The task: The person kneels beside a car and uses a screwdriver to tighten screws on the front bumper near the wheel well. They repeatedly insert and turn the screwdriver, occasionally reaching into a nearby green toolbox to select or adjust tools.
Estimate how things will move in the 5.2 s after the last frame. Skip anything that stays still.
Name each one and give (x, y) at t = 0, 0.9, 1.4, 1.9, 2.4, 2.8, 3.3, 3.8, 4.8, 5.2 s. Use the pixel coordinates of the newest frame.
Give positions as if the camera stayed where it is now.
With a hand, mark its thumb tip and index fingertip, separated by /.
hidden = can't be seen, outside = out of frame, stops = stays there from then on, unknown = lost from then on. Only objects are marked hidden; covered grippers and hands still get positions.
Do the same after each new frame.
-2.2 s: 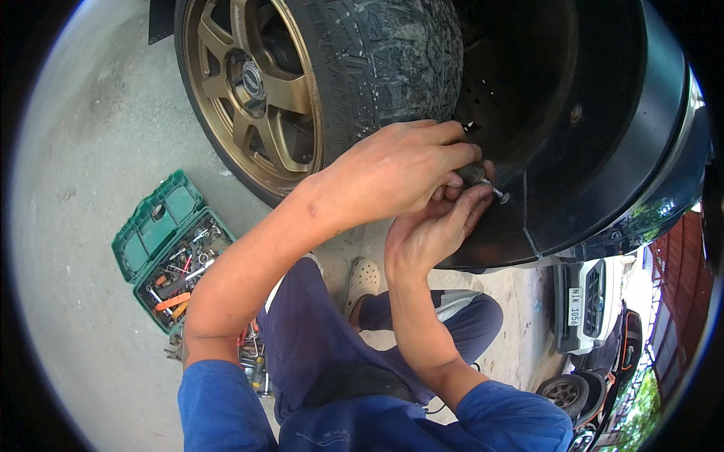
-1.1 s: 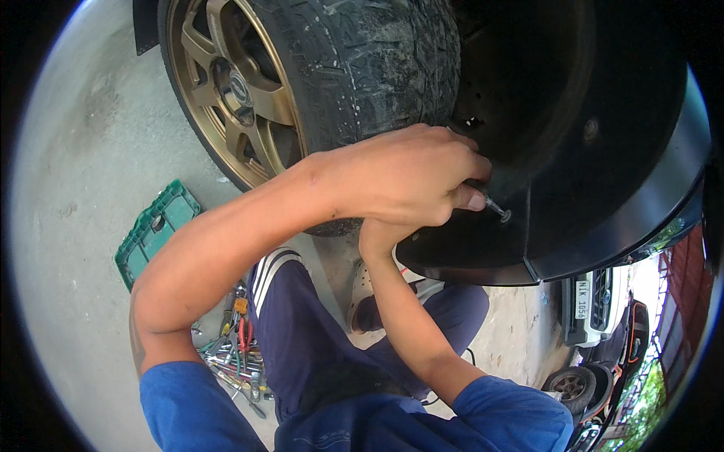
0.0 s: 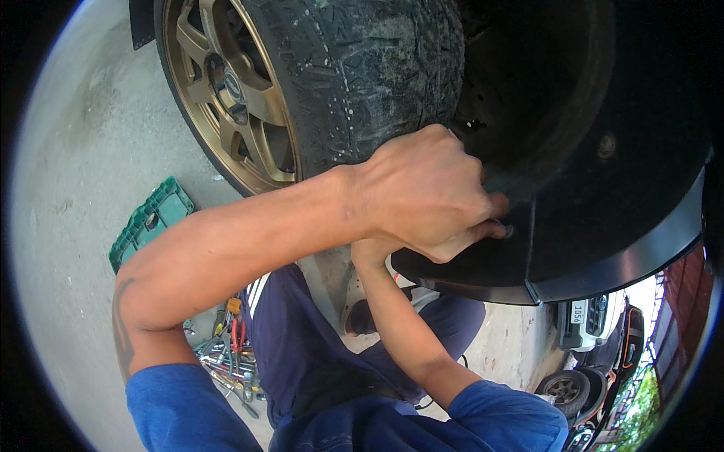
stubby black and orange screwdriver: hidden hidden (464, 196) (461, 197) (463, 192) (456, 195) (457, 195) (453, 180) hidden hidden
left hand: (487, 229)/(469, 207) (474, 226)/(474, 207) (453, 213)/(460, 185) (460, 175)/(452, 168) (461, 175)/(446, 178) (457, 182)/(452, 165) (445, 180)/(443, 174) (463, 169)/(457, 151) (491, 222)/(495, 210) (500, 219)/(480, 207)

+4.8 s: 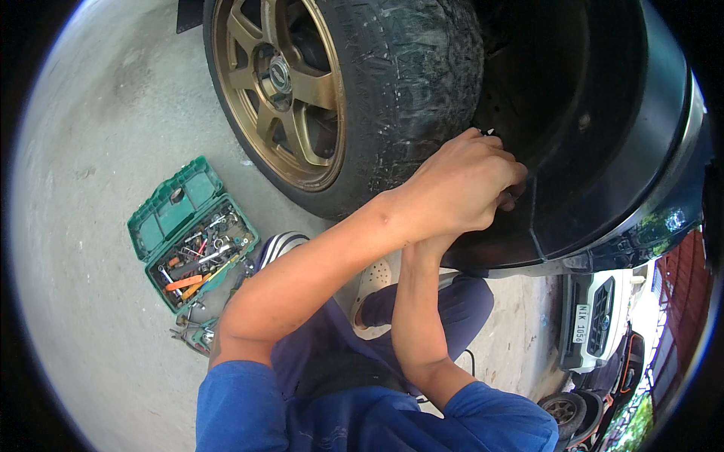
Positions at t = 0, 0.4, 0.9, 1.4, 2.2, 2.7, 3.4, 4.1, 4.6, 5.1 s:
stubby black and orange screwdriver: hidden hidden (366, 249) (342, 254) hidden hidden (349, 262) (417, 216) (420, 218) (424, 219)
left hand: (502, 199)/(505, 190) (510, 199)/(493, 191) (339, 244)/(324, 239) (305, 258)/(306, 254) (198, 296)/(202, 288) (211, 337)/(211, 331) (218, 316)/(214, 303) (410, 216)/(420, 212) (416, 219)/(424, 218) (419, 218)/(429, 217)
right hand: (456, 179)/(453, 156) (425, 208)/(421, 198) (375, 237)/(365, 241) (348, 244)/(340, 248) (276, 223)/(274, 229) (319, 229)/(314, 228) (330, 260)/(326, 256) (368, 250)/(382, 228) (377, 243)/(385, 232) (381, 226)/(389, 218)

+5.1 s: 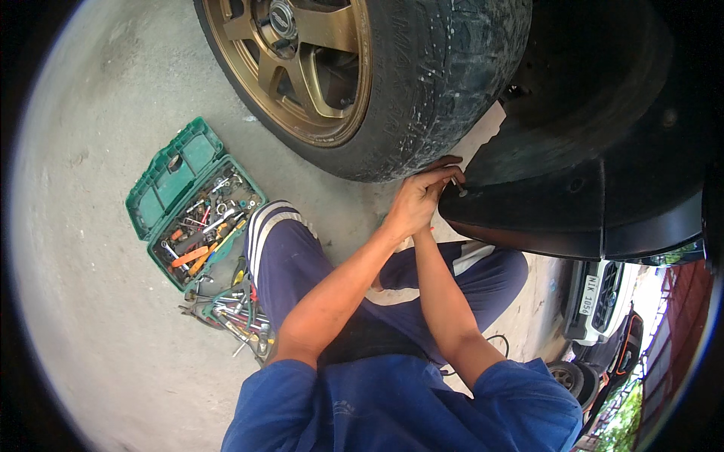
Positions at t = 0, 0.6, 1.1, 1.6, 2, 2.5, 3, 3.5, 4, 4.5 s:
left hand: (448, 179)/(459, 178) (441, 183)/(460, 178) (441, 191)/(455, 182) (437, 186)/(452, 178) (438, 187)/(457, 180) (437, 187)/(461, 181) (437, 189)/(460, 186) (440, 189)/(459, 185) (446, 188)/(454, 179) (446, 200)/(450, 193)
right hand: (401, 184)/(409, 175) (401, 173)/(408, 168) (376, 226)/(382, 219) (396, 201)/(399, 199) (407, 179)/(411, 177) (407, 176)/(410, 172) (403, 180)/(406, 175) (394, 203)/(397, 194) (416, 178)/(419, 169) (433, 191)/(432, 181)

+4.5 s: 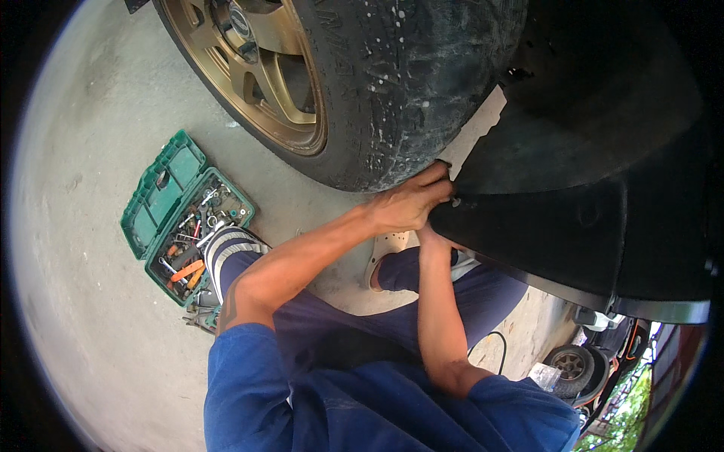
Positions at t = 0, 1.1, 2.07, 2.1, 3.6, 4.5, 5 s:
dark-handled hook tool: hidden hidden hidden hidden (431, 271) (386, 255) hidden
left hand: (440, 204)/(444, 196) (447, 201)/(455, 197) (438, 207)/(447, 198) (438, 208)/(447, 198) (452, 202)/(447, 195) (454, 201)/(453, 197) (418, 229)/(427, 202)
right hand: (430, 189)/(428, 177) (451, 191)/(442, 183) (446, 204)/(445, 198) (448, 205)/(447, 198) (441, 240)/(427, 264) (378, 235)/(382, 223) (388, 228)/(389, 219)

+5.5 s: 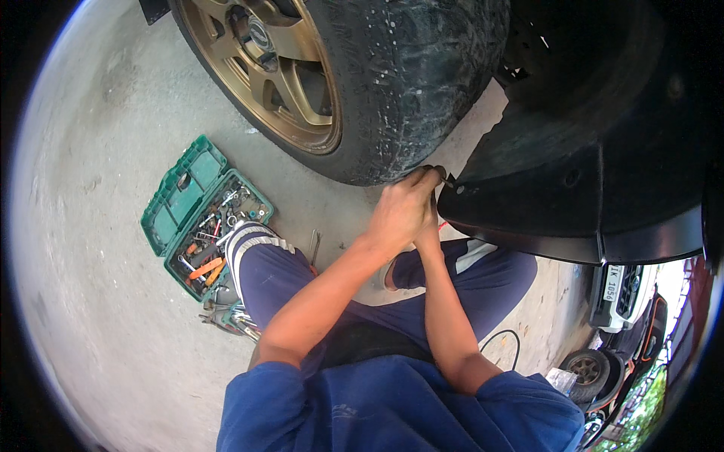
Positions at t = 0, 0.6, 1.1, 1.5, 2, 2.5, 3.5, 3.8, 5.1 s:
left hand: (424, 189)/(437, 178) (430, 190)/(442, 177) (437, 188)/(457, 176) (438, 185)/(454, 178) (453, 194)/(449, 181) (459, 190)/(457, 188) (470, 181)/(457, 191) (462, 179)/(448, 190) (463, 179)/(458, 180)
right hand: (402, 201)/(408, 182) (403, 194)/(416, 177) (404, 181)/(413, 169) (389, 197)/(395, 187) (384, 256)/(379, 255) (390, 228)/(385, 243) (350, 243)/(357, 241) (342, 250)/(346, 241) (347, 235)/(354, 217)

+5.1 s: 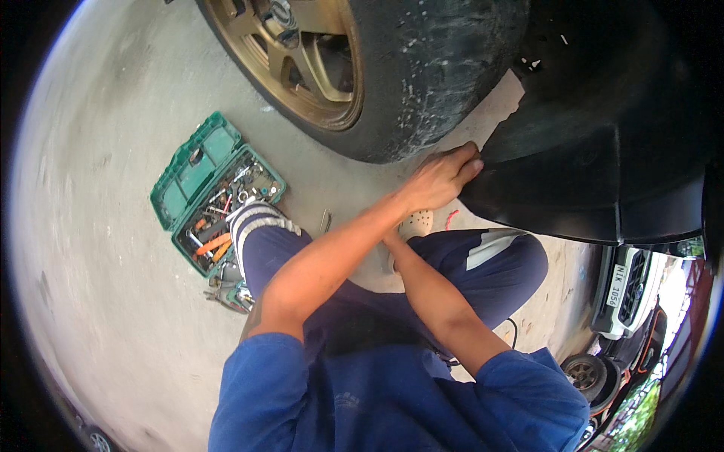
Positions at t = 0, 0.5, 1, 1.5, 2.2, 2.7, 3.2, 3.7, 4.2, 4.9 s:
small screw fastener: hidden (477, 170) (474, 168) hidden hidden (380, 195) (454, 196) (475, 176) (477, 177) (473, 168)
left hand: (479, 162)/(473, 164) (476, 172)/(472, 165) (467, 168)/(466, 174) (473, 169)/(473, 165) (363, 213)/(354, 200) (375, 202)/(379, 191) (445, 202)/(445, 189) (466, 182)/(466, 171) (468, 183)/(469, 171) (468, 172)/(470, 167)
right hand: (358, 216)/(366, 199) (370, 205)/(372, 201) (344, 227)/(352, 212) (355, 229)/(363, 225) (367, 208)/(363, 209) (386, 190)/(375, 178) (437, 195)/(421, 191) (469, 198)/(449, 195) (471, 202)/(449, 189) (493, 221)/(463, 218)

